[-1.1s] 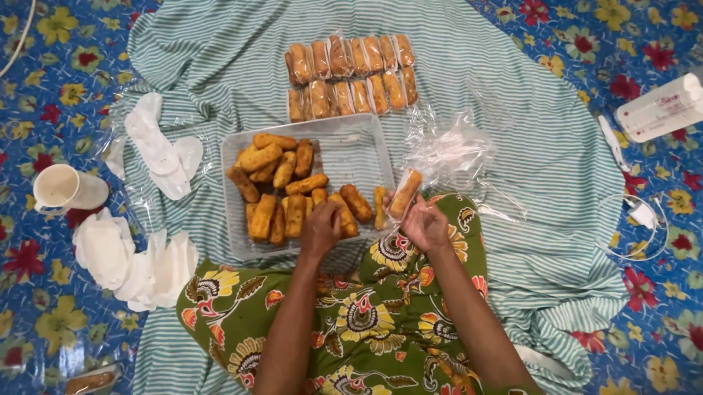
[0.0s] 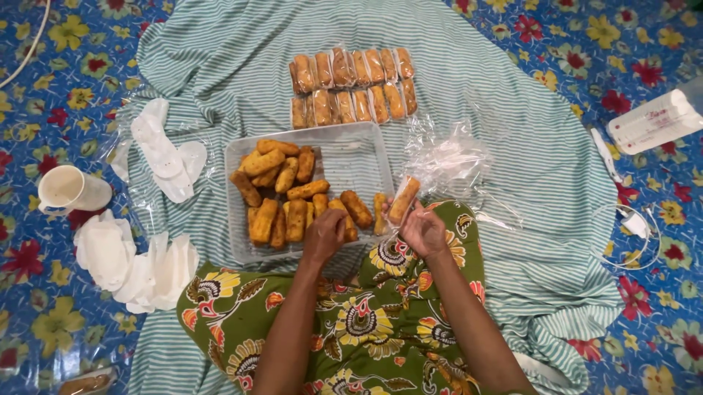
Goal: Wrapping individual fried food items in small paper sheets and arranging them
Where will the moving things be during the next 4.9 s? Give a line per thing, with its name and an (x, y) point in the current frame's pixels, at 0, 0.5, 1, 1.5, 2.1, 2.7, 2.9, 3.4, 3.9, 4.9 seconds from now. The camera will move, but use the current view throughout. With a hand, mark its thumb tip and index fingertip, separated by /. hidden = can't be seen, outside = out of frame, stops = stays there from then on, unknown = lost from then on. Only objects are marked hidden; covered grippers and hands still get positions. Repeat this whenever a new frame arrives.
fried roll in paper liner and clear plastic sleeve: (404, 201) (404, 202) (403, 200) (403, 200) (403, 201) (404, 200) (404, 200) (404, 199) (411, 188) (379, 168)
left hand: (344, 221)/(346, 216) (345, 222)/(347, 218) (345, 221)/(348, 218) (345, 221)/(348, 218) (345, 220)/(348, 219) (345, 222)/(348, 219) (345, 221)/(348, 219) (346, 221)/(349, 218) (347, 216)/(346, 210) (339, 216)/(332, 194)
right hand: (419, 213)/(405, 192) (420, 214)/(406, 194) (420, 213)/(406, 192) (419, 213)/(405, 191) (419, 213)/(404, 193) (419, 213)/(405, 192) (420, 213)/(406, 192) (420, 212)/(406, 190) (418, 207)/(408, 179) (368, 203)/(387, 166)

